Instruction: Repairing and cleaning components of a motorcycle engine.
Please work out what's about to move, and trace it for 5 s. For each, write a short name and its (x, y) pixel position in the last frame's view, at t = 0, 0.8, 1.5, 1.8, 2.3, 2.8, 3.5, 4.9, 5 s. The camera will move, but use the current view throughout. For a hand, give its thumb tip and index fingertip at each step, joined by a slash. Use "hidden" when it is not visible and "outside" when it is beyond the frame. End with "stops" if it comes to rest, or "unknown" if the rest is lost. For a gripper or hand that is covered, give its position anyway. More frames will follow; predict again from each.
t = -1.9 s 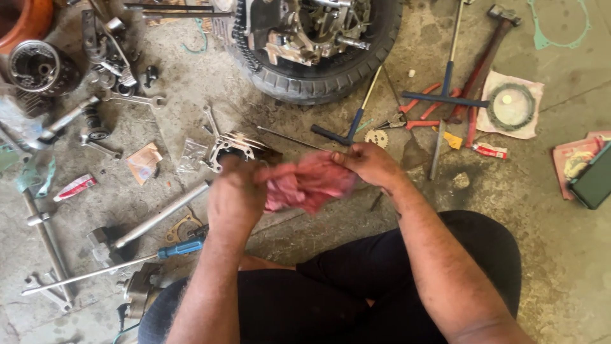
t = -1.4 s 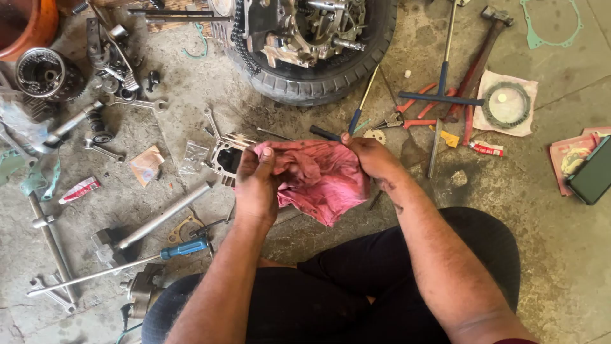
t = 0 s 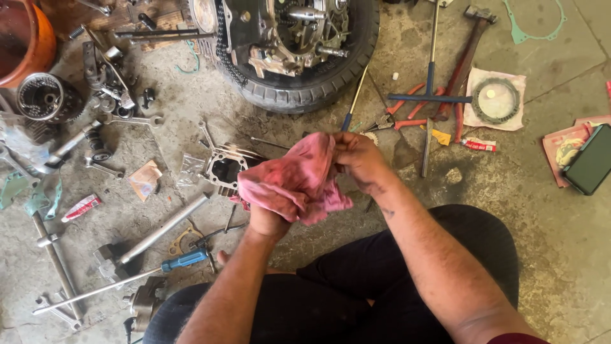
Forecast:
pink cleaning rag: (294, 180) (283, 182) (329, 177) (331, 172) (311, 157) (296, 170) (285, 163) (285, 170) (285, 168)
small cylindrical metal part: hidden hidden (213, 166) (310, 189) (309, 178) hidden hidden hidden hidden
left hand: (265, 182)/(290, 187) (217, 163)/(272, 157) (229, 159)/(214, 129) (312, 205)/(310, 171) (313, 193)/(313, 174) (313, 187)/(315, 174) (306, 183)/(295, 163) (263, 162)/(272, 153) (263, 163)/(270, 154)
right hand: (328, 152)/(322, 139) (340, 165)/(323, 144) (334, 152)/(335, 158) (343, 146)/(334, 143) (324, 163)/(314, 161) (326, 189)/(325, 160) (283, 197)/(287, 145) (296, 191)/(298, 153) (296, 191)/(299, 154)

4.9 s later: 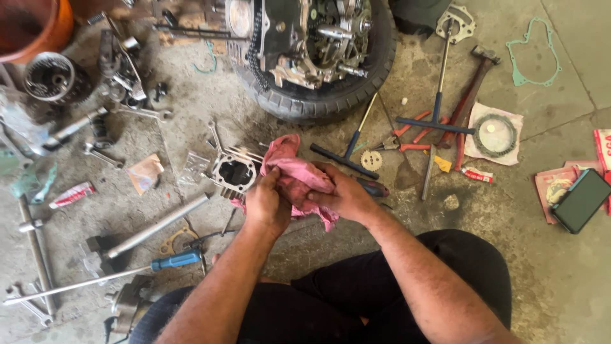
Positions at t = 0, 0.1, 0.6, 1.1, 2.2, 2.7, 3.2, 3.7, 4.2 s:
pink cleaning rag: (297, 179) (297, 177) (298, 173) (309, 172) (314, 194) (315, 195) (309, 199) (301, 200) (318, 212)
left hand: (276, 170)/(285, 162) (276, 170)/(283, 163) (277, 171)/(288, 169) (306, 191)/(300, 158) (295, 170)/(309, 172) (304, 169)/(280, 152) (293, 159)/(292, 150) (282, 154)/(282, 150) (294, 185)/(308, 161)
right hand: (307, 199)/(310, 164) (307, 199)/(311, 165) (312, 195)/(313, 173) (316, 194)/(318, 167) (306, 203)/(301, 169) (312, 194)/(308, 162) (296, 214)/(293, 173) (291, 192)/(296, 194) (301, 207)/(294, 186)

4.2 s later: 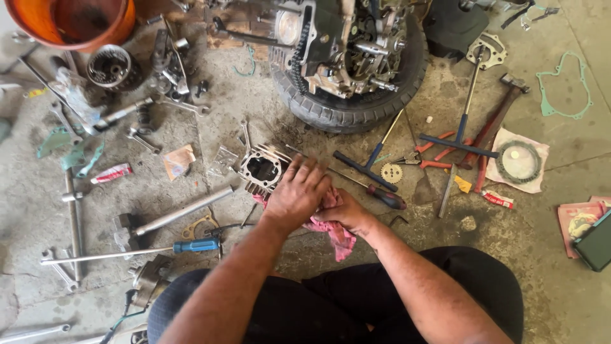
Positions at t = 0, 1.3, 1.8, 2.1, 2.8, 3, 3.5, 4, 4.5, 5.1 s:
pink cleaning rag: (332, 222) (324, 210) (323, 210) (328, 215) (310, 208) (309, 208) (315, 211) (322, 214) (323, 219) (322, 227)
left hand: (312, 193)/(327, 171) (290, 155)/(264, 126) (295, 157)/(276, 139) (292, 164)/(288, 139) (298, 161)/(273, 145) (298, 161)/(274, 146) (298, 168)/(275, 148) (299, 170)/(276, 150) (303, 169)/(285, 147) (302, 169)/(283, 154)
right hand: (316, 215)/(311, 194) (314, 203)/(314, 180) (315, 200)/(315, 183) (323, 200)/(319, 191) (300, 204)/(305, 185) (297, 201)/(302, 183) (303, 201)/(310, 177) (301, 195)/(306, 180) (299, 192)/(306, 183) (301, 197)/(309, 193)

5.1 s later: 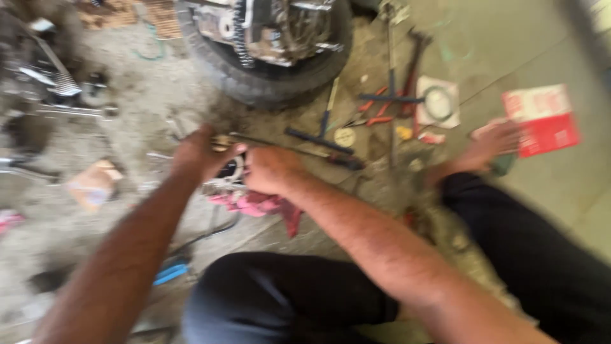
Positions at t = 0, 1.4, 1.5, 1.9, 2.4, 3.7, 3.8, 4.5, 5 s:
pink cleaning rag: (281, 207) (258, 212) (258, 216) (254, 213) (250, 211) (279, 216) (281, 219) (282, 212) (275, 216)
right hand: (251, 180)/(258, 174) (247, 194)/(255, 178) (247, 194)/(255, 179) (244, 193)/(249, 179) (247, 192)/(246, 177) (255, 192)/(258, 176) (256, 194)/(259, 175) (272, 199)/(271, 180) (255, 190)/(257, 175)

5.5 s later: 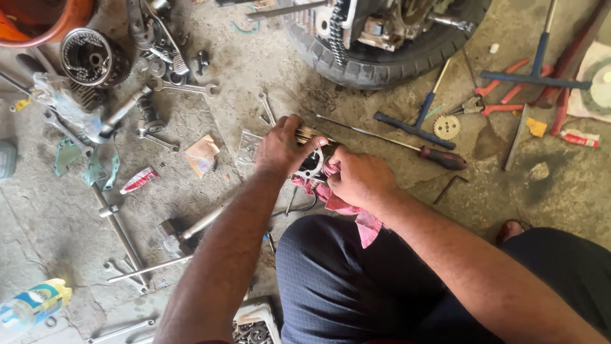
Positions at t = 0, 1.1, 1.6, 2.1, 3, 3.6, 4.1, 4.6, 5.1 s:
pink cleaning rag: (347, 206) (353, 211) (354, 209) (349, 207) (348, 208) (339, 207) (328, 206) stops
left hand: (327, 141)/(299, 124) (326, 145)/(300, 123) (325, 144)/(301, 122) (325, 144)/(299, 124) (324, 145)/(298, 125) (319, 145)/(296, 123) (316, 143)/(293, 125) stops
right hand: (332, 180)/(336, 164) (333, 182)/(339, 164) (337, 184)/(341, 166) (335, 183)/(340, 165) (330, 182)/(338, 164) (326, 182)/(330, 167) (321, 180)/(324, 169) stops

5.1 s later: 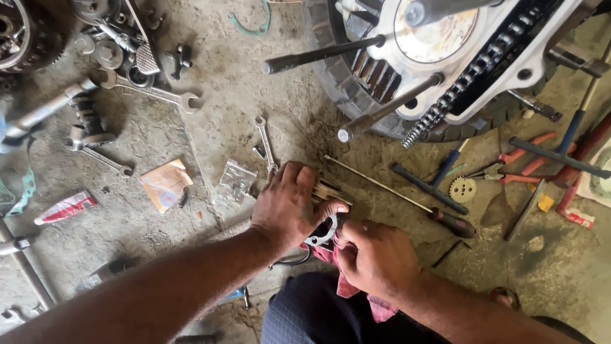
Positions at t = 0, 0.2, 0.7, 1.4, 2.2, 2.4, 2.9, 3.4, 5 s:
pink cleaning rag: (350, 285) (350, 287) (349, 288) (347, 292) (360, 274) (362, 270) (374, 255) (384, 250) (386, 237)
left hand: (345, 207)/(309, 175) (345, 206)/(310, 174) (343, 206)/(310, 170) (345, 212)/(321, 174) (356, 201)/(314, 166) (355, 197)/(313, 165) (352, 189)/(311, 158) (347, 183)/(310, 155) (329, 190)/(300, 133)
right hand: (343, 248)/(347, 242) (341, 246)/(347, 241) (342, 249)/(346, 245) (339, 254)/(342, 248) (348, 243)/(352, 234) (353, 243)/(356, 234) (380, 237)/(384, 230) (387, 230)/(396, 212) unknown

